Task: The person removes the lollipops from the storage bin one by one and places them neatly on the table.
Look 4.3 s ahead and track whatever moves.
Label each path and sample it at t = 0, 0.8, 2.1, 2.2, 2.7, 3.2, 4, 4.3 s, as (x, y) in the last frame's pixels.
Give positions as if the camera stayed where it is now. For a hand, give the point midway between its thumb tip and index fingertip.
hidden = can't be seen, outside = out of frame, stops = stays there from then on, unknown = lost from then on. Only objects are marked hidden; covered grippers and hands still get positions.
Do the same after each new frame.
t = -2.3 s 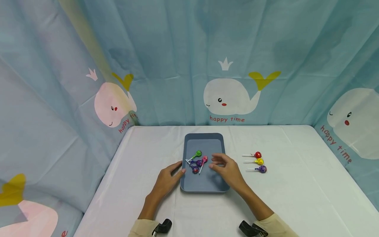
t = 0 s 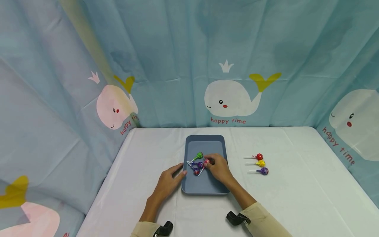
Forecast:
pink lollipop: (205, 164) (209, 164) (231, 165) (232, 166) (241, 168) (248, 171) (262, 176) (264, 177)
right hand: (201, 162) (205, 165) (227, 166) (229, 167) (237, 169) (245, 171) (259, 176) (262, 177)

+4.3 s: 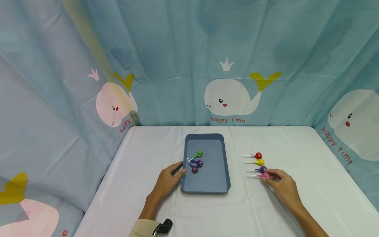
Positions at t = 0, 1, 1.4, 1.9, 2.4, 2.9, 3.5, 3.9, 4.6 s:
right hand: (261, 176) (262, 176) (259, 171) (250, 167) (237, 165) (227, 165) (215, 164) (208, 164) (201, 164)

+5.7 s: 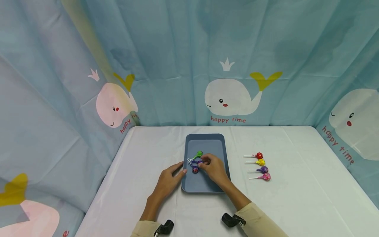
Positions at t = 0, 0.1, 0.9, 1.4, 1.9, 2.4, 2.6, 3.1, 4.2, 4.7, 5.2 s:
purple lollipop: (199, 163) (199, 163) (200, 163) (200, 163) (206, 162) (215, 160) (220, 159) (238, 157) (270, 157) (277, 157) (280, 158)
right hand: (196, 163) (196, 164) (195, 165) (195, 165) (200, 165) (212, 161) (217, 160) (236, 158) (269, 157) (276, 158) (280, 159)

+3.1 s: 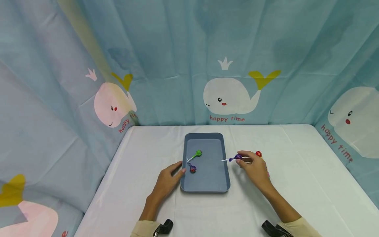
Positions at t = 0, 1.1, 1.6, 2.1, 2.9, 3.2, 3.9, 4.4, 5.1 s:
purple lollipop: (236, 157) (269, 156) (275, 156) stops
right hand: (234, 157) (268, 156) (275, 157) (279, 158) (279, 156) (276, 152) (257, 150) (239, 149) (218, 153)

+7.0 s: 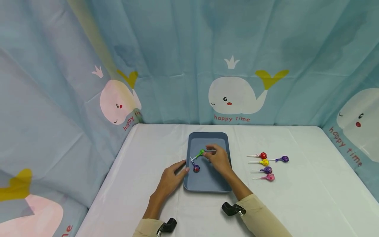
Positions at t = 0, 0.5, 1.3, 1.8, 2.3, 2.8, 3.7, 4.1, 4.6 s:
green lollipop: (201, 153) (201, 153) (202, 153) (203, 153) (206, 153) (210, 154) (229, 155) (239, 156) (251, 157)
right hand: (201, 151) (199, 151) (199, 153) (200, 152) (202, 153) (206, 154) (226, 156) (236, 156) (249, 157)

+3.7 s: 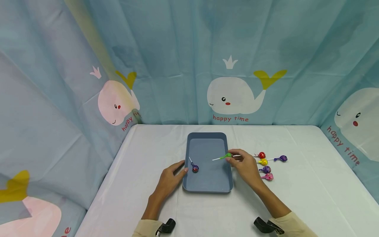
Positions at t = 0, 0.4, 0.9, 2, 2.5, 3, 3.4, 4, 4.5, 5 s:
green lollipop: (227, 155) (238, 156) (249, 157) (277, 160) (284, 162) (286, 164) (285, 165) stops
right hand: (225, 156) (235, 156) (248, 157) (276, 161) (284, 163) (287, 165) (286, 166) (287, 165) (283, 160) (270, 157)

